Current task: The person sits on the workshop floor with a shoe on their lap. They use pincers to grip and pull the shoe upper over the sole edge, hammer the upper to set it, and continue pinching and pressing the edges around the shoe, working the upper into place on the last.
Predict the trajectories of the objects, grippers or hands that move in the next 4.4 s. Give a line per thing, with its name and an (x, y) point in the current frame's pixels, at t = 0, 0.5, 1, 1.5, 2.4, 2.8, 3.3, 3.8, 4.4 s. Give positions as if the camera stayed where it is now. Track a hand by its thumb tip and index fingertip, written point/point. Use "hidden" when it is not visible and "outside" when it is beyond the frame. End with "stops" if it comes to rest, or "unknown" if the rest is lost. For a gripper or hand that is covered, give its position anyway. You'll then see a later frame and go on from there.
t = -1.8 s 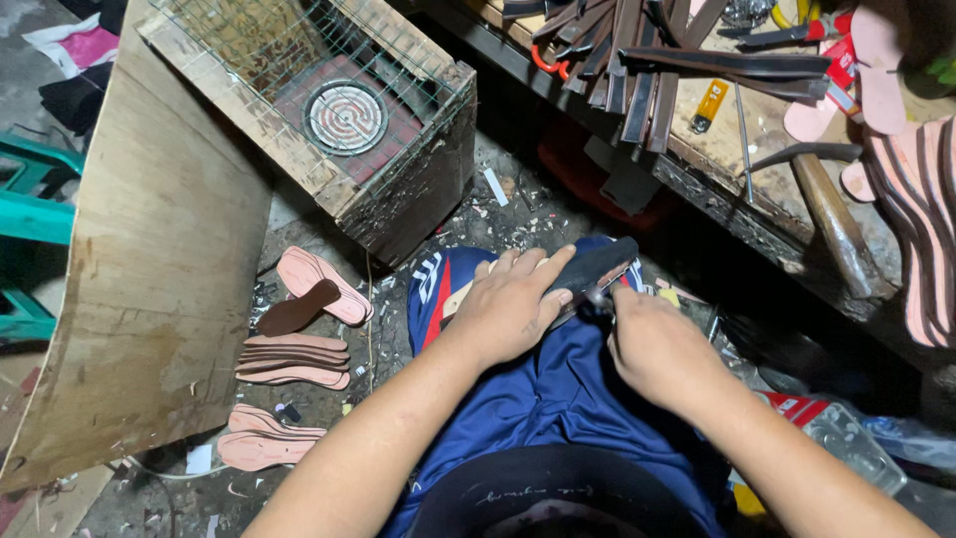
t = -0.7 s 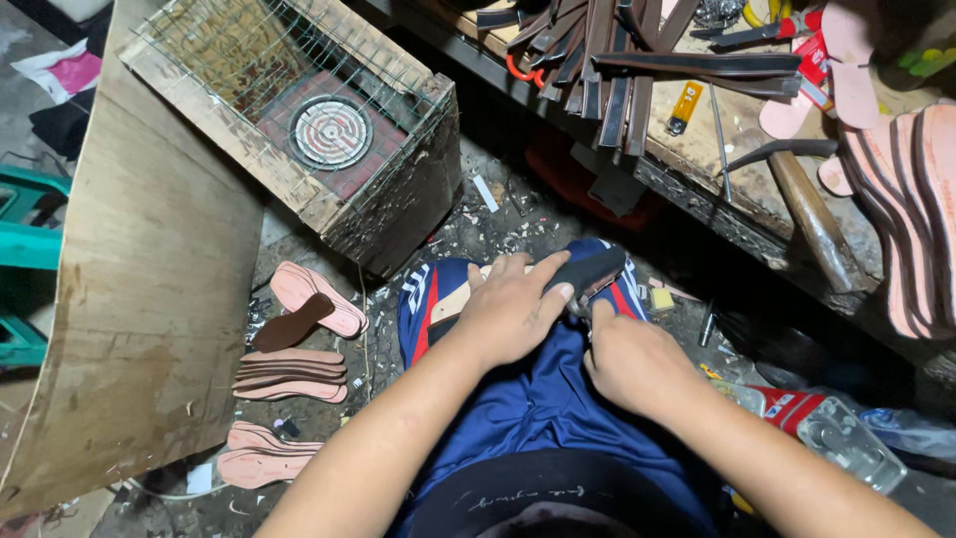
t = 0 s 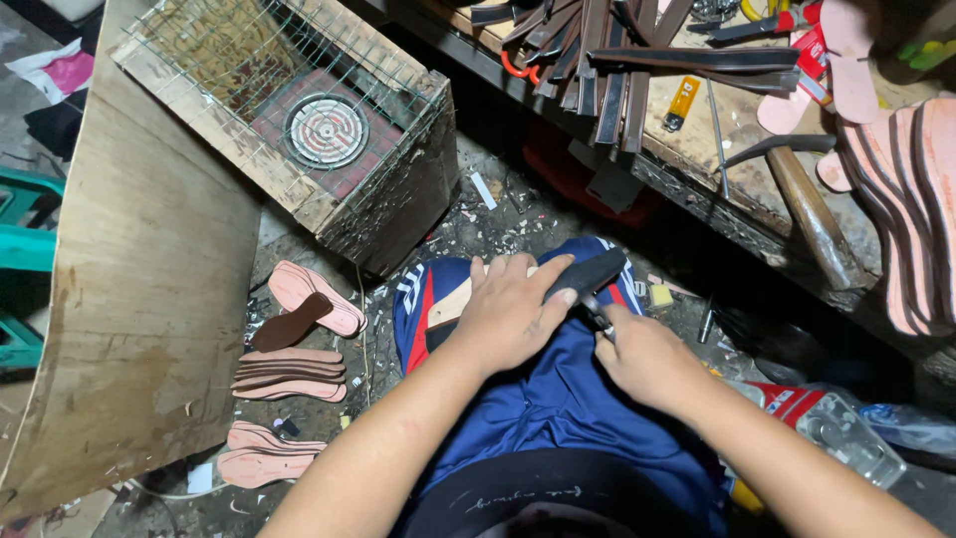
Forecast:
black shoe on wooden last: (547, 284) (542, 290) (540, 291) (538, 291) (532, 303) (531, 297) (530, 289) (530, 298) (537, 263)
grey-handled metal pincers: (600, 320) (630, 365) (604, 410) (629, 418) stops
wooden-handled cobbler's hammer: (801, 202) (801, 202) (801, 202) (795, 189) (724, 298) (602, 301) (554, 313) (585, 298) (790, 192)
left hand: (568, 298)/(564, 257) (571, 314)/(569, 264) (577, 300)/(566, 253) (585, 299)/(568, 259) (535, 321)/(550, 285) (536, 316)/(539, 273) (496, 327)/(510, 281) (492, 335)/(484, 270) (539, 243)/(522, 190)
right hand: (598, 335)/(611, 320) (597, 349)/(580, 336) (606, 438)/(599, 360) (778, 223)/(825, 194) (652, 311)/(663, 293) (599, 341)/(600, 291) (561, 342)/(571, 309) (588, 341)/(606, 310) (783, 240)/(823, 196)

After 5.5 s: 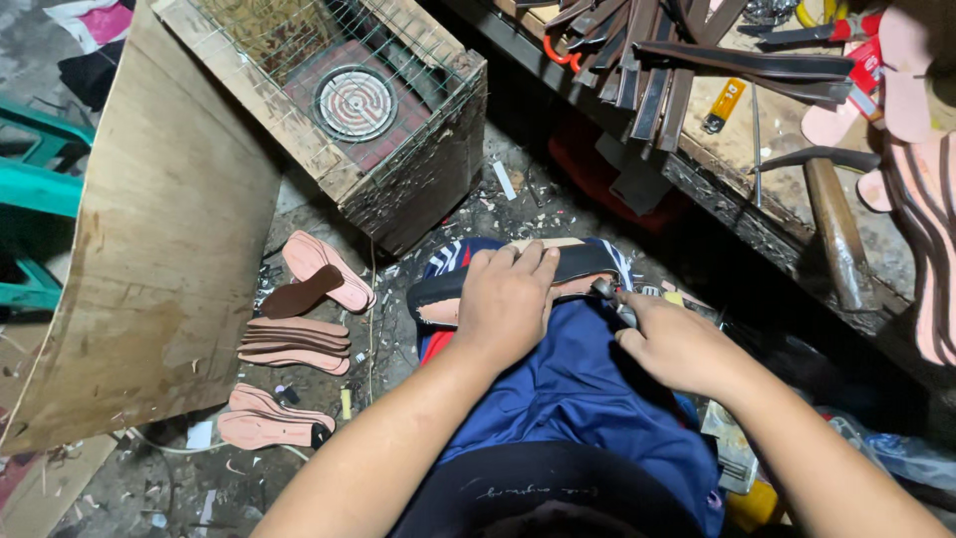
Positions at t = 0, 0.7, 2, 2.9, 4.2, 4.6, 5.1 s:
grey-handled metal pincers: (618, 305) (593, 301) (582, 302) (535, 337) (530, 337) (530, 334) (530, 327)
left hand: (550, 293)/(553, 249) (546, 289)/(548, 253) (512, 306)/(531, 241) (500, 332)/(503, 266) (498, 310)/(514, 275) (502, 317)/(518, 278) (508, 306)/(526, 272)
right hand: (619, 335)/(616, 293) (600, 327)/(610, 307) (588, 334)/(595, 307) (525, 353)/(523, 330) (550, 360)/(549, 332) (559, 365)/(560, 346) (572, 348)/(569, 332)

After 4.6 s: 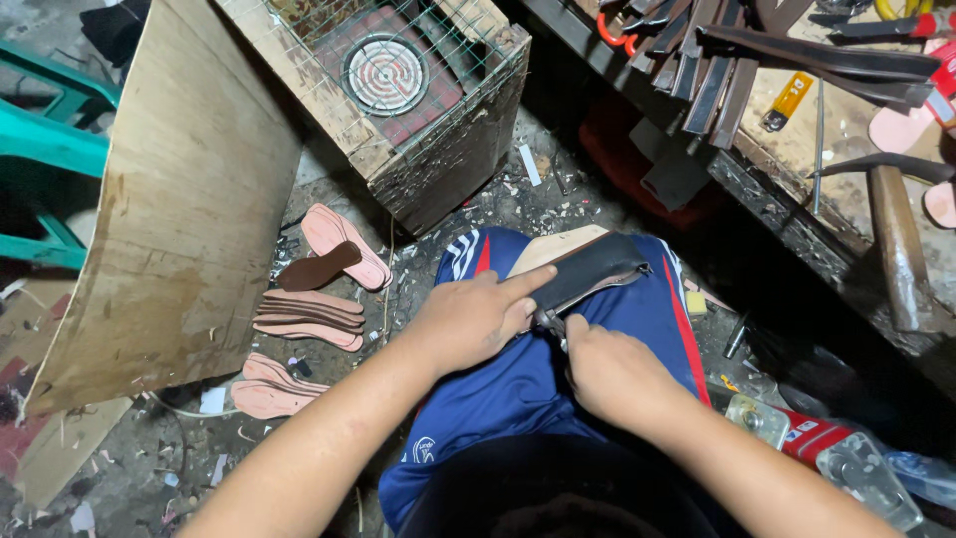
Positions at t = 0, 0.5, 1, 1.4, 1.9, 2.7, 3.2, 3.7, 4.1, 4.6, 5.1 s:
black shoe on wooden last: (556, 278) (554, 273) (555, 271) (557, 268) (558, 265) (563, 263) (568, 260) (566, 266) (555, 294) stops
grey-handled metal pincers: (556, 329) (556, 322) (575, 309) (583, 306) (585, 301) (597, 299) (651, 408) stops
wooden-handled cobbler's hammer: (895, 230) (895, 230) (895, 230) (895, 230) (895, 230) (895, 230) (895, 230) (895, 219) (698, 307) (624, 315) (625, 332)
left hand: (528, 310)/(547, 270) (535, 298)/(556, 265) (539, 299)/(559, 262) (545, 292)/(561, 254) (555, 285)/(565, 243) (568, 278)/(561, 236) (581, 272)/(547, 231) (568, 301)/(540, 228) (527, 317)/(520, 296) (530, 315)/(521, 292) (526, 325)/(505, 294)
right hand: (581, 362)/(584, 342) (596, 346)/(593, 328) (604, 341)/(603, 323) (609, 332)/(609, 317) (619, 326)/(619, 309) (625, 322)/(627, 307) (646, 442)/(650, 372) (862, 260)/(915, 239) (687, 341)/(696, 324) (608, 344)/(622, 314) (583, 343)/(598, 312)

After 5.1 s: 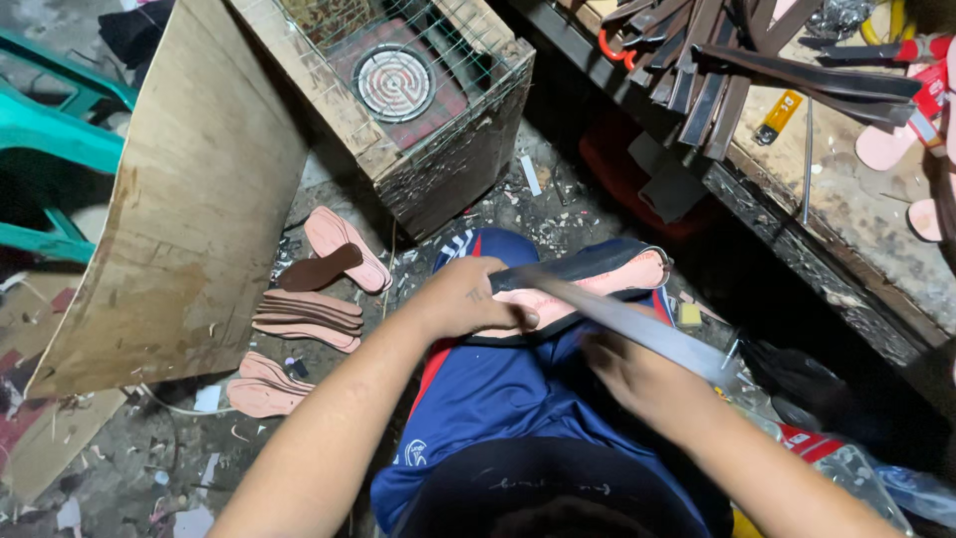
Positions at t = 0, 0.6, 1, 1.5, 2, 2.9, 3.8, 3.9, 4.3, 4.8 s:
black shoe on wooden last: (556, 293) (540, 264) (543, 273) (549, 260) (546, 249) (582, 305) (517, 275) (542, 297) (619, 362) (612, 375)
wooden-handled cobbler's hammer: (620, 332) (641, 272) (579, 289) (663, 263) (789, 236) (883, 257) stops
left hand: (524, 327)/(504, 298) (517, 312)/(510, 259) (506, 321)/(505, 268) (515, 307)/(498, 273) (502, 305)/(477, 260) (524, 319)/(551, 291) (473, 210)/(535, 222) (522, 223)/(577, 242) (638, 315)/(642, 314) (618, 340)/(637, 351)
right hand: (579, 345)/(595, 316) (628, 324)/(646, 303) (591, 340)/(591, 274) (663, 320)/(682, 259) (760, 278)/(798, 217) (614, 308)/(602, 284) (670, 435)/(667, 415) (668, 400)/(672, 363) (572, 391)/(585, 354) (586, 355)/(604, 350)

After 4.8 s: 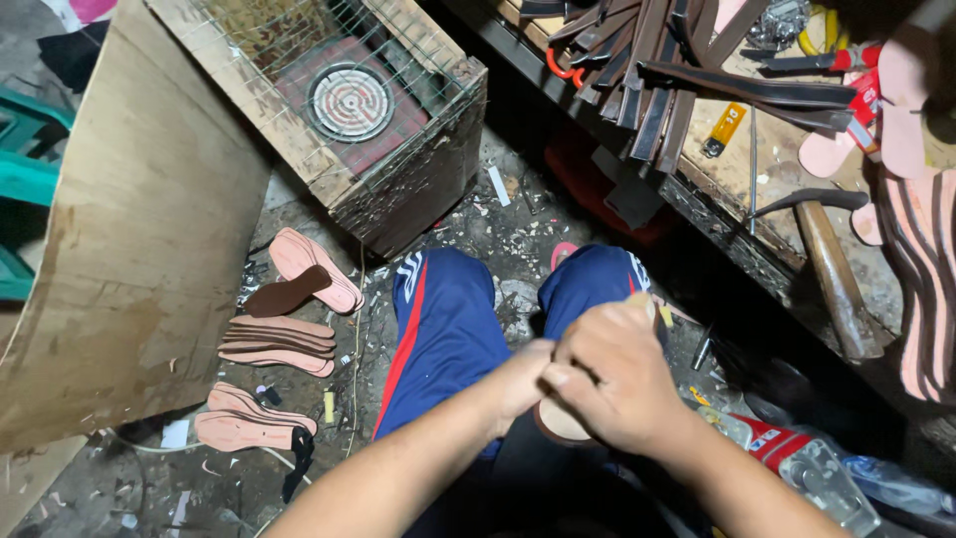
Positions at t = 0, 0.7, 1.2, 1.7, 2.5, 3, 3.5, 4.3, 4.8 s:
black shoe on wooden last: (580, 392) (506, 279) (499, 305) (520, 332) (502, 302) (501, 301) (510, 300) (501, 302) (505, 281)
wooden-handled cobbler's hammer: (829, 263) (829, 263) (829, 263) (829, 263) (829, 263) (825, 232) (727, 381) (658, 229) (793, 236)
left hand: (585, 353)/(605, 363) (447, 232)/(521, 232) (447, 260)/(526, 262) (530, 324)/(497, 270) (396, 243)/(429, 254) (396, 247)/(441, 254) (414, 254)/(452, 264) (436, 279)/(434, 273) (423, 229)/(443, 241)
right hand: (549, 376)/(567, 369) (533, 399)/(531, 336) (546, 394)/(567, 309) (529, 396)/(519, 319) (566, 306)/(580, 263) (798, 245)/(836, 232) (567, 348)/(570, 324) (658, 281)/(692, 242) (702, 278)/(751, 222)

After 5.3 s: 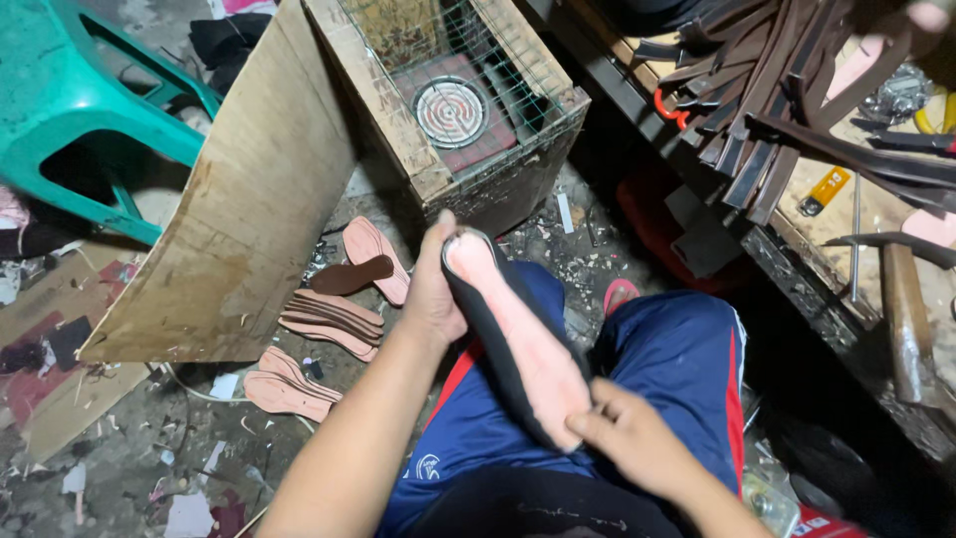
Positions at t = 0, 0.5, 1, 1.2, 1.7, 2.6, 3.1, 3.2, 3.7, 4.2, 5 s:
black shoe on wooden last: (517, 338) (516, 344) (521, 294) (527, 292) (536, 311) (521, 291) (558, 275) (572, 287) (539, 369) (601, 376) (483, 267)
grey-handled metal pincers: (687, 502) (690, 498) (588, 419) (562, 391) (594, 412) (808, 274) (695, 302) (682, 322) (726, 422) (731, 379) (682, 279)
left hand: (448, 214)/(484, 241) (487, 215)/(506, 238) (516, 202)/(530, 221) (531, 222)/(539, 238) (558, 248)/(549, 262) (509, 218)/(527, 199) (568, 299)/(573, 228) (582, 317)/(585, 242) (660, 426)/(680, 403) (636, 419)/(661, 361) (454, 287)/(513, 292)
right hand: (573, 414)/(590, 395) (674, 520)/(705, 502) (586, 458)/(550, 415) (582, 422)/(522, 371) (616, 415)/(546, 395) (806, 239)/(770, 239) (655, 313)/(647, 286) (637, 332)/(629, 303) (687, 428)/(674, 393) (676, 412)/(680, 370) (660, 307)/(689, 275)

